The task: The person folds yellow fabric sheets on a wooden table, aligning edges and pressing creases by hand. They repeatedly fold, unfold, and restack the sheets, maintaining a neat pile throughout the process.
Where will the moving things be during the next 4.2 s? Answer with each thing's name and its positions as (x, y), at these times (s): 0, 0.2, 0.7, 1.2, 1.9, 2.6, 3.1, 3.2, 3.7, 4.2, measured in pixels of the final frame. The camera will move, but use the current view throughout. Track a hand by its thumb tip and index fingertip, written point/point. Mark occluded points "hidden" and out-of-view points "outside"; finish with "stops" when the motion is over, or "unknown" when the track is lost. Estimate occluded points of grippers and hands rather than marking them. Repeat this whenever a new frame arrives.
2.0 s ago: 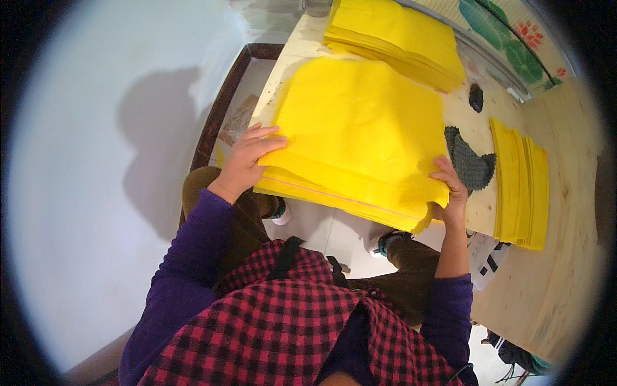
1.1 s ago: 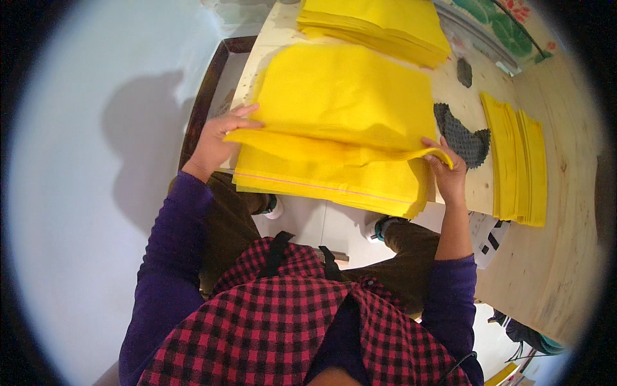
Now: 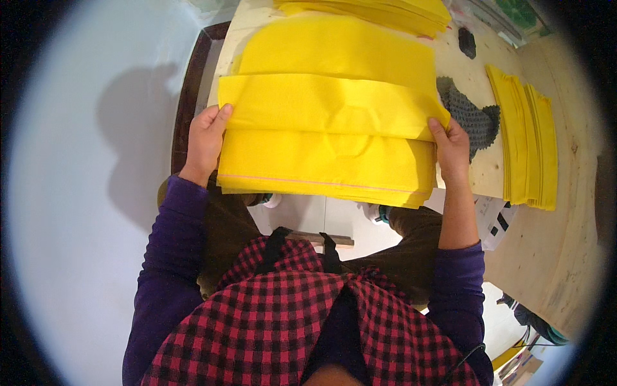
left hand: (227, 106)/(237, 111) (227, 104)/(237, 110) (221, 105)/(229, 107) (229, 110)/(226, 118) (231, 107)/(227, 115) (235, 105)/(228, 115) (225, 101)/(225, 89) (279, 112)/(284, 91) (298, 103)/(286, 74) (278, 103)/(264, 75)
right hand: (430, 119)/(427, 115) (436, 117)/(432, 114) (435, 119)/(431, 122) (423, 123)/(428, 122) (417, 121)/(433, 100) (373, 128)/(402, 102) (384, 126)/(416, 106) (384, 126)/(416, 105) (384, 126)/(418, 106) (275, 114)/(301, 76)

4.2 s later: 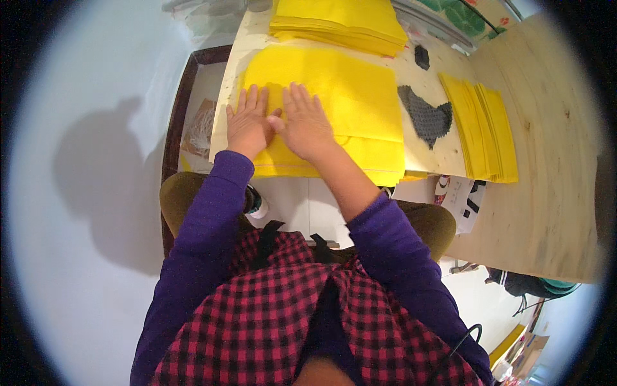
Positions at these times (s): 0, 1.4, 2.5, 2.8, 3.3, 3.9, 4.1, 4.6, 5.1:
left hand: (275, 112)/(263, 89) (267, 122)/(256, 101) (227, 119)/(232, 124) (228, 108)/(233, 109) (242, 118)/(234, 109) (255, 75)/(244, 70) (258, 74)/(247, 64) (253, 71)/(242, 62) (250, 76)/(243, 64)
right hand: (276, 118)/(295, 90) (353, 128)/(377, 107) (396, 131)/(392, 137) (401, 125)/(399, 129) (401, 138)/(400, 142) (401, 107)/(399, 109) (397, 95)/(396, 95) stops

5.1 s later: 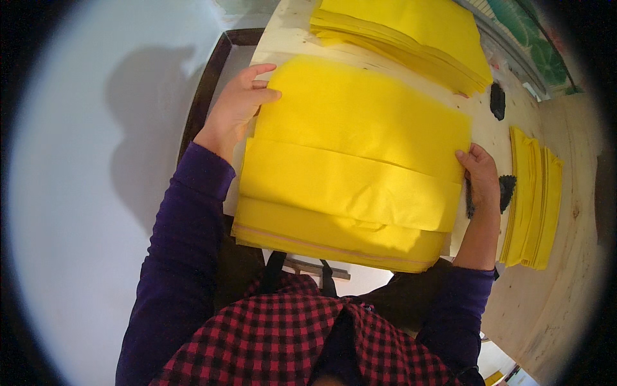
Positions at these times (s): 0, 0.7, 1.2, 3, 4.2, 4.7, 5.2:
bunch of yellow fabric sheets: (359, 143) (364, 143) (365, 144) (358, 163) stops
left hand: (276, 92)/(271, 70) (271, 90)/(269, 71) (271, 87)/(274, 82) (264, 119)/(271, 101) (267, 113)/(271, 98) (266, 123)/(272, 117) (260, 129)/(276, 125)
right hand: (458, 150)/(456, 146) (466, 150)/(467, 146) (468, 148)/(467, 145) (457, 171)/(458, 167) (459, 171)/(460, 168) (457, 175)/(459, 172) (473, 162)/(464, 158)

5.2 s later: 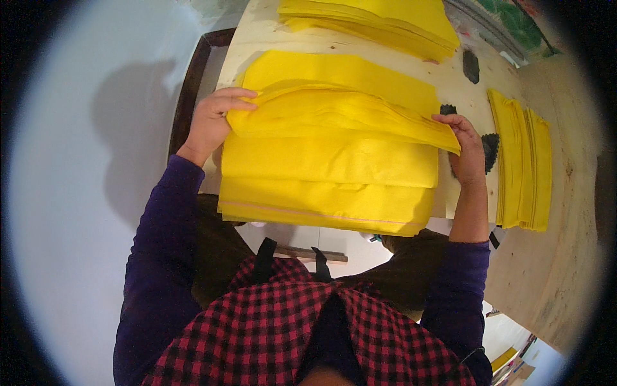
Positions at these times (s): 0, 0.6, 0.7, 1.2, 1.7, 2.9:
left hand: (238, 113)/(252, 106) (249, 119)/(256, 111) (249, 119)/(256, 111) (243, 115)/(248, 108) (228, 113)/(242, 108) (330, 123)/(320, 87)
right hand: (452, 122)/(442, 119) (451, 116)/(443, 112) (443, 120)/(442, 112) (431, 124)/(431, 113) (431, 125)/(428, 116) (428, 121)/(424, 115)

